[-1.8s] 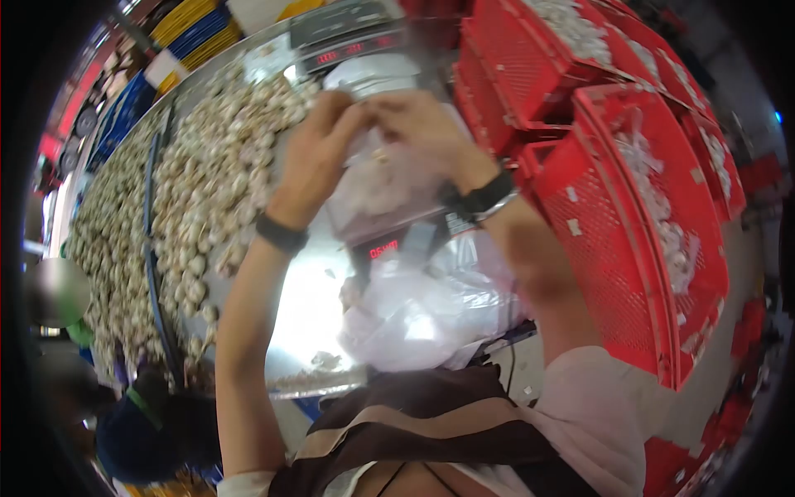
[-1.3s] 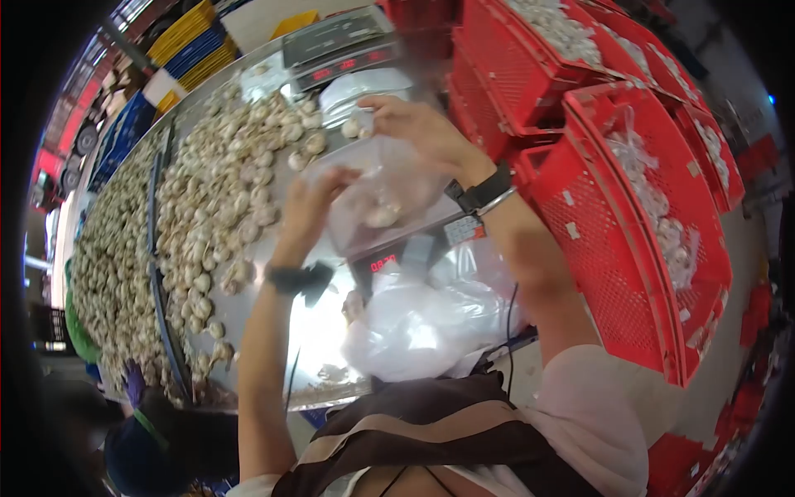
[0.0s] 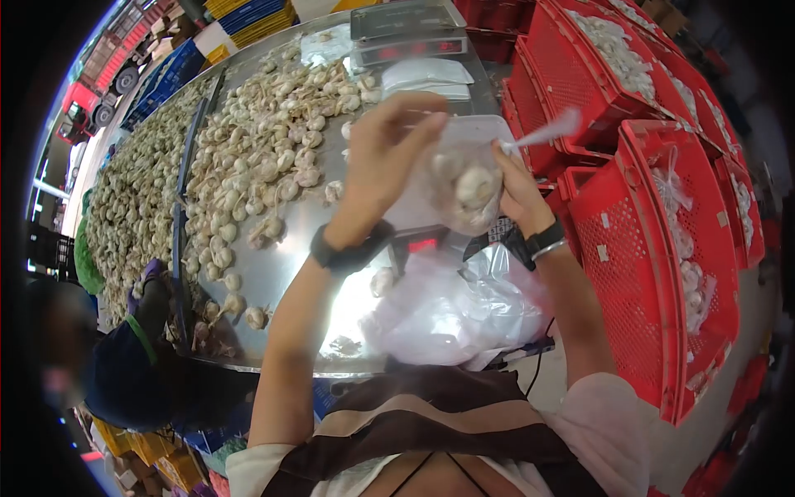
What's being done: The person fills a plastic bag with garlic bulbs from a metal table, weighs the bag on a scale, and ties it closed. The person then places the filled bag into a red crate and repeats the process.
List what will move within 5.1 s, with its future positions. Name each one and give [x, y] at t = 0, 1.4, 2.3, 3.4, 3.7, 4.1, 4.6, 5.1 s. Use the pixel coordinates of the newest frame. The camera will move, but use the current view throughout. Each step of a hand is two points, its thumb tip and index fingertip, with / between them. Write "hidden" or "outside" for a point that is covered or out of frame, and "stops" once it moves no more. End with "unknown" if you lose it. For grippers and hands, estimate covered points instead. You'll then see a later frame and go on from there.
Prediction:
clear plastic bag of garlic: [466, 186] [714, 233] hidden [289, 264] [292, 283] [290, 267] [292, 256] [275, 259]
left hand: [441, 124]/[440, 114] [439, 339]/[437, 336] [512, 282]/[514, 272] [277, 287]/[272, 272] [273, 302]/[264, 281] [274, 290]/[265, 271] [284, 282]/[285, 267] [273, 283]/[279, 265]
right hand: [489, 148]/[472, 149] [726, 242]/[727, 232] unknown

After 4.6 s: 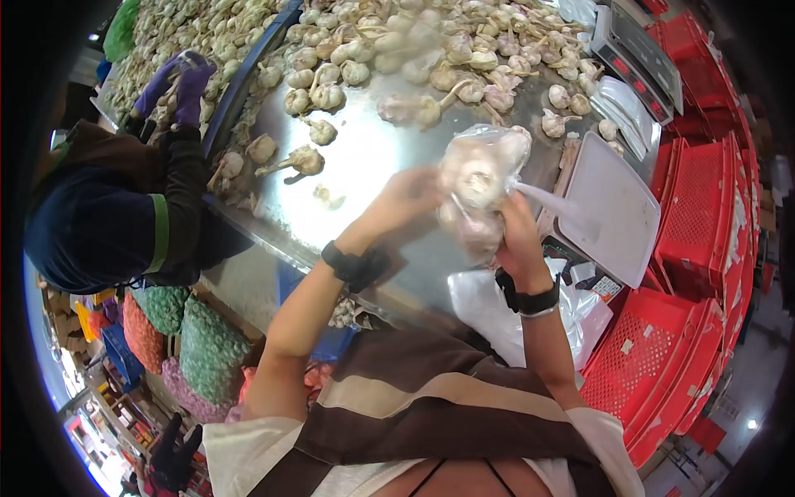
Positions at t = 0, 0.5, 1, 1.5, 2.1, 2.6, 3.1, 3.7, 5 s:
clear plastic bag of garlic: [479, 186] [467, 178] [447, 190] [447, 195] [441, 189] [439, 196] [420, 203] [427, 202] [439, 203]
left hand: [442, 202]/[448, 183] [443, 202]/[453, 182] [424, 198]/[436, 189] [422, 183]/[428, 184] [407, 170]/[402, 165] [401, 181]/[400, 176] [394, 191]/[386, 177] [411, 190]/[409, 181] [439, 205]/[441, 197]
right hand: [498, 193]/[481, 178] [482, 196]/[483, 178] [459, 206]/[462, 193] [478, 211]/[483, 202] [477, 209]/[481, 206] [487, 190]/[481, 189] [455, 201]/[455, 192] [450, 195]/[449, 186] [453, 201]/[452, 197]

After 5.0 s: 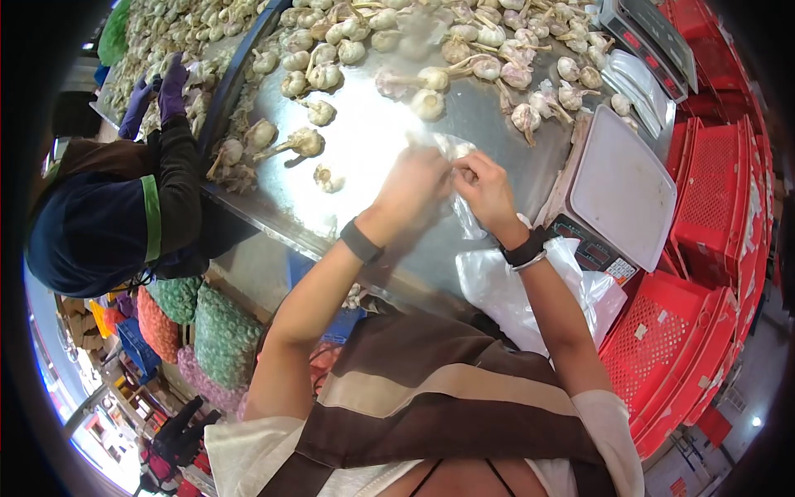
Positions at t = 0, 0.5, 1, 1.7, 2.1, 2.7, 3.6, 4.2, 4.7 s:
clear plastic bag of garlic: [442, 180] [449, 183] [444, 187] [446, 199] [448, 198] [427, 201] [404, 194] [421, 200] [466, 215]
left hand: [442, 182]/[444, 173] [444, 186]/[446, 175] [438, 195]/[439, 185] [445, 239]/[447, 224] [436, 229]/[444, 201] [344, 196]/[349, 193] [328, 201]/[339, 189] [295, 198]/[309, 203] [386, 298]/[396, 157]
right hand: [457, 178]/[457, 173] [459, 185]/[459, 175] [457, 197]/[457, 194] [461, 185]/[465, 182] [486, 203]/[489, 192] [520, 205]/[497, 194] [413, 178]/[414, 179] [381, 254]/[384, 213] [543, 228]/[548, 218]

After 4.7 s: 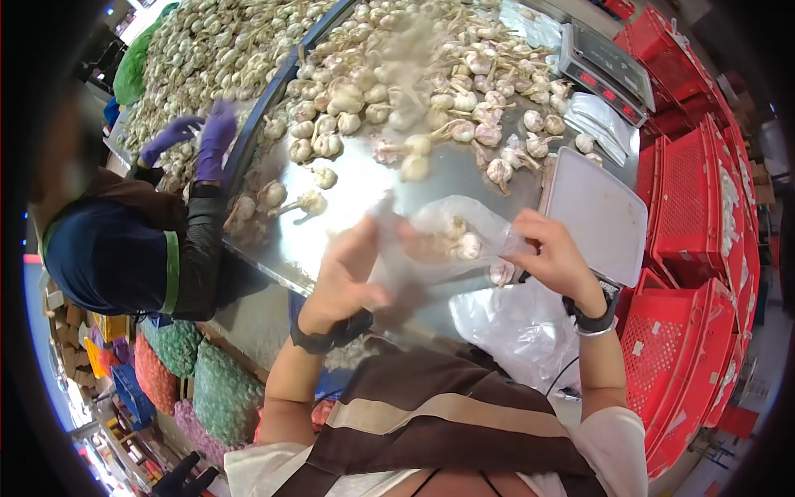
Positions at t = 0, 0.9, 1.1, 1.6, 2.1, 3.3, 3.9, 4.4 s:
clear plastic bag of garlic: [447, 242] [446, 262] [438, 260] [444, 267] [437, 269] [696, 380] [686, 371] hidden
left hand: [390, 298]/[393, 201] [429, 248]/[432, 242] [375, 282]/[373, 283] [439, 255]/[436, 248] [409, 280]/[421, 271] [403, 292]/[404, 286] [535, 341]/[534, 336] [552, 345]/[562, 332]
right hand: [512, 251]/[516, 242] [468, 215]/[455, 220] [498, 219]/[490, 222] [459, 256]/[450, 243] [450, 239]/[443, 238] [702, 400]/[707, 382] [702, 377]/[699, 377] [684, 379]/[687, 367]

